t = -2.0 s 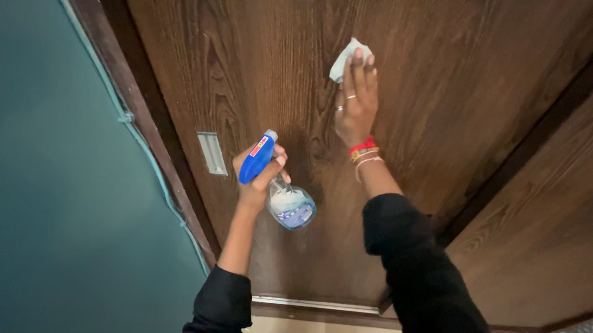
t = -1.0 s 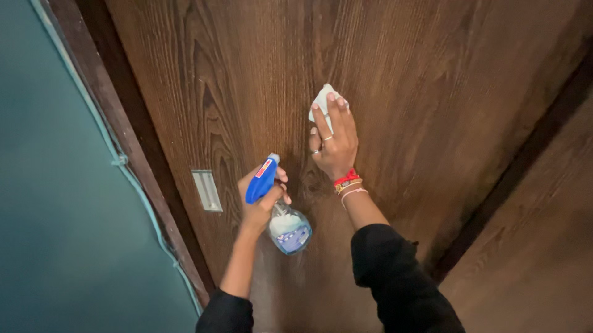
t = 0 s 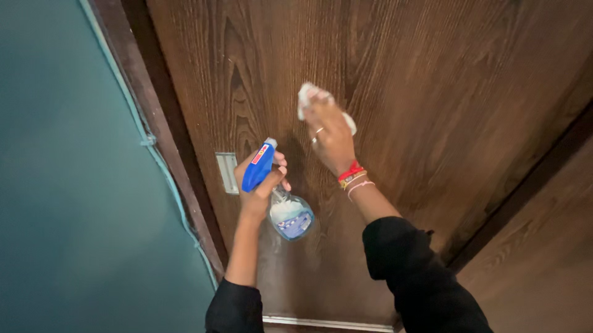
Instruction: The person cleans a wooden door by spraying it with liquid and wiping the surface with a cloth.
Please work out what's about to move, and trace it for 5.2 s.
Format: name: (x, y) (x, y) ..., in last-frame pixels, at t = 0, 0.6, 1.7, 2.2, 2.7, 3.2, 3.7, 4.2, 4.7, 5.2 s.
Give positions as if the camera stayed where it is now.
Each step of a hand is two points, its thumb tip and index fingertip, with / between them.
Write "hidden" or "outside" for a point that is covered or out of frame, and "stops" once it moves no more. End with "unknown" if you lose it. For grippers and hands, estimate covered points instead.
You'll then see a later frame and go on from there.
clear spray bottle with blue trigger head: (281, 194) (275, 198) (277, 204) (271, 209) (273, 198) (262, 203) (259, 210) (264, 214) (269, 213) (306, 207)
white wiping cloth: (315, 103) (324, 82) (310, 136) (334, 84) (297, 100) (295, 118) (281, 105) (278, 93) (247, 157) (322, 142)
left hand: (281, 170)/(280, 158) (277, 177)/(277, 165) (277, 183)/(273, 178) (272, 189)/(270, 182) (276, 178)/(273, 171) (258, 180)/(254, 174) (257, 188)/(253, 183) (263, 194)/(259, 186) (270, 192)/(267, 184) (307, 185)/(305, 177)
right hand: (313, 121)/(303, 107) (323, 102)/(314, 81) (315, 152)/(303, 140) (334, 105)/(326, 86) (311, 124)/(292, 108) (301, 136)/(286, 125) (290, 128)/(275, 113) (284, 119)/(271, 101) (262, 175)/(240, 159) (326, 159)/(314, 150)

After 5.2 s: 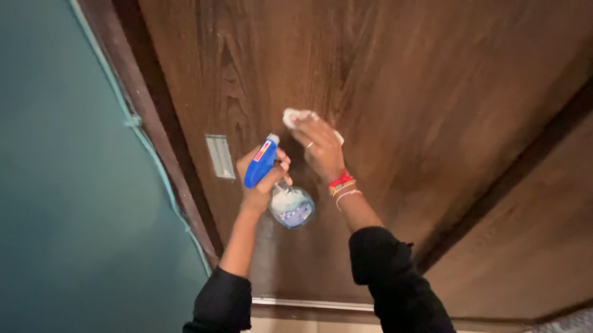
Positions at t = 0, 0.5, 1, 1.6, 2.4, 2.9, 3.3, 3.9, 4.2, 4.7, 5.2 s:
clear spray bottle with blue trigger head: (282, 187) (291, 189) (291, 188) (301, 185) (308, 186) (310, 191) (308, 188) (310, 186) (305, 187) (290, 183) (284, 183)
white wiping cloth: (302, 121) (343, 108) (390, 86) (397, 85) (392, 92) (407, 98) (394, 100) (426, 80) (424, 80) (357, 94) (333, 107)
left hand: (283, 164)/(282, 157) (292, 164)/(292, 159) (291, 166)/(291, 160) (301, 163)/(301, 157) (307, 164)/(307, 158) (310, 167)/(309, 162) (309, 164)/(309, 158) (307, 166)/(308, 158) (305, 167)/(305, 160) (290, 163)/(291, 154) (287, 163)/(287, 155)
right hand: (306, 139)/(293, 129) (347, 130)/(335, 116) (389, 120)/(380, 94) (392, 112)/(382, 91) (391, 116)/(381, 96) (401, 119)/(397, 102) (398, 125)/(386, 105) (424, 101)/(416, 79) (413, 100)/(415, 77) (361, 113)/(347, 96) (337, 121)/(323, 107)

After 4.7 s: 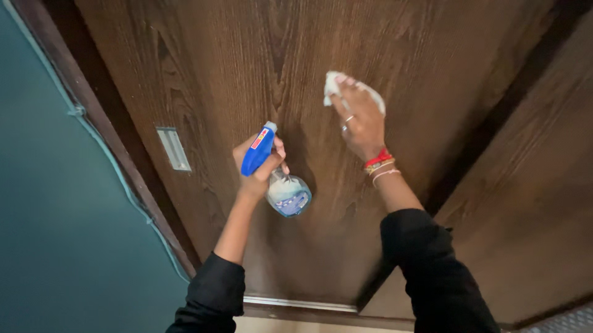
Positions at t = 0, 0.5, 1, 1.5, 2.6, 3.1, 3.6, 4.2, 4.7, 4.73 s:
clear spray bottle with blue trigger head: (278, 176) (272, 175) (266, 171) (267, 172) (280, 176) (299, 175) (327, 178) (340, 180) (333, 170) (332, 169)
white wiping cloth: (343, 89) (319, 101) (309, 95) (313, 98) (353, 106) (419, 96) (375, 94) (386, 94) (396, 79) (390, 80)
left hand: (279, 155)/(280, 146) (275, 155)/(276, 147) (271, 151)/(272, 142) (271, 152)/(273, 143) (287, 152)/(289, 146) (306, 151)/(306, 143) (338, 147)/(335, 141) (349, 151)/(346, 145) (340, 142)/(335, 136) (340, 141)/(336, 135)
right hand: (346, 107)/(333, 90) (322, 115)/(309, 100) (311, 116)/(303, 93) (313, 124)/(302, 100) (337, 123)/(354, 100) (405, 102)/(431, 80) (380, 119)/(373, 100) (388, 113)/(377, 102) (398, 104)/(388, 82) (396, 105)/(385, 83)

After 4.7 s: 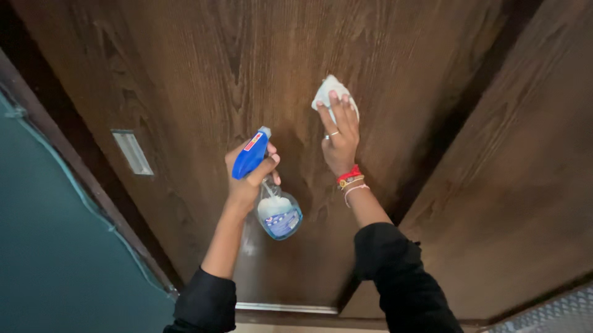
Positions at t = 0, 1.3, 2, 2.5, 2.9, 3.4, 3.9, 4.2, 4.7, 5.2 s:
clear spray bottle with blue trigger head: (269, 188) (261, 191) (242, 184) (247, 186) (254, 188) (260, 187) (285, 191) (298, 197) (290, 194) (276, 183)
white wiping cloth: (332, 96) (318, 109) (323, 96) (327, 114) (315, 123) (360, 106) (367, 116) (367, 142) (356, 162) (332, 155)
left hand: (276, 158)/(273, 152) (266, 169)/(267, 154) (241, 169)/(242, 153) (244, 172)/(245, 158) (251, 175)/(252, 160) (256, 177)/(263, 162) (285, 183)/(289, 172) (300, 184)/(298, 175) (293, 177)/(294, 168) (282, 166)/(282, 161)
right hand: (340, 121)/(326, 99) (328, 137)/(308, 117) (330, 130)/(315, 105) (339, 140)/(320, 120) (325, 150)/(308, 129) (354, 137)/(350, 108) (364, 139)/(362, 117) (369, 142)/(373, 130) (353, 164)/(372, 151) (329, 171)/(336, 150)

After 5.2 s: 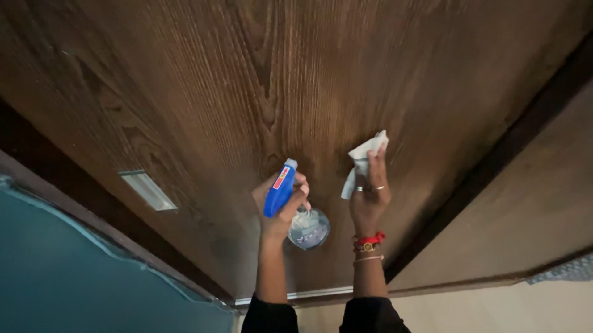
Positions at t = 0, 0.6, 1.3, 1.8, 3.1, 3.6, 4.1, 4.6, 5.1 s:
clear spray bottle with blue trigger head: (298, 210) (295, 210) (291, 215) (283, 220) (274, 222) (283, 225) (289, 226) (292, 225) (285, 227)
white wiping cloth: (365, 155) (353, 151) (386, 145) (349, 146) (369, 145) (363, 150) (360, 158) (379, 152) (380, 153)
left hand: (302, 187)/(302, 179) (300, 183)/(300, 175) (294, 191)/(292, 185) (288, 194)/(285, 188) (277, 198)/(275, 190) (286, 200)/(285, 194) (294, 204)/(292, 195) (295, 201)/(292, 193) (287, 203)/(284, 194)
right hand: (363, 174)/(371, 150) (353, 168)/(349, 155) (378, 158)/(383, 146) (346, 167)/(343, 151) (360, 159)/(366, 143) (358, 168)/(362, 150) (349, 178)/(358, 156) (364, 166)/(375, 148) (368, 166)/(380, 149)

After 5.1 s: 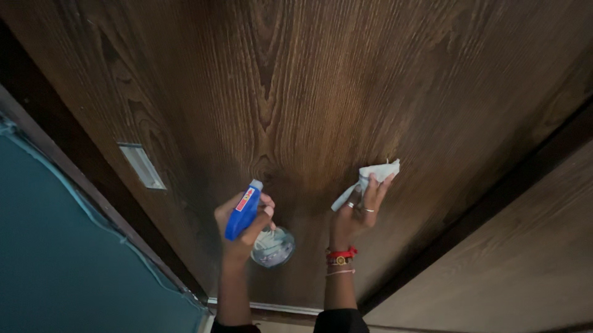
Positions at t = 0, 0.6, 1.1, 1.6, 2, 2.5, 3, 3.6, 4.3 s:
clear spray bottle with blue trigger head: (262, 232) (276, 225) (288, 212) (294, 209) (292, 212) (286, 210) (289, 210) (285, 210) (280, 208)
white wiping cloth: (372, 178) (354, 170) (399, 154) (365, 153) (366, 158) (359, 158) (376, 159) (359, 158) (363, 168)
left hand: (269, 209)/(268, 200) (286, 202)/(286, 195) (296, 190)/(297, 183) (302, 186)/(303, 178) (300, 190)/(301, 182) (293, 191)/(293, 182) (297, 191)/(297, 182) (293, 188)/(291, 174) (286, 192)/(283, 179)
right hand: (359, 188)/(373, 174) (343, 194)/(349, 170) (381, 171)/(398, 153) (355, 173)/(360, 155) (358, 178)/(363, 160) (352, 180)/(356, 159) (365, 175)/(378, 162) (356, 174)/(364, 164) (357, 180)/(366, 171)

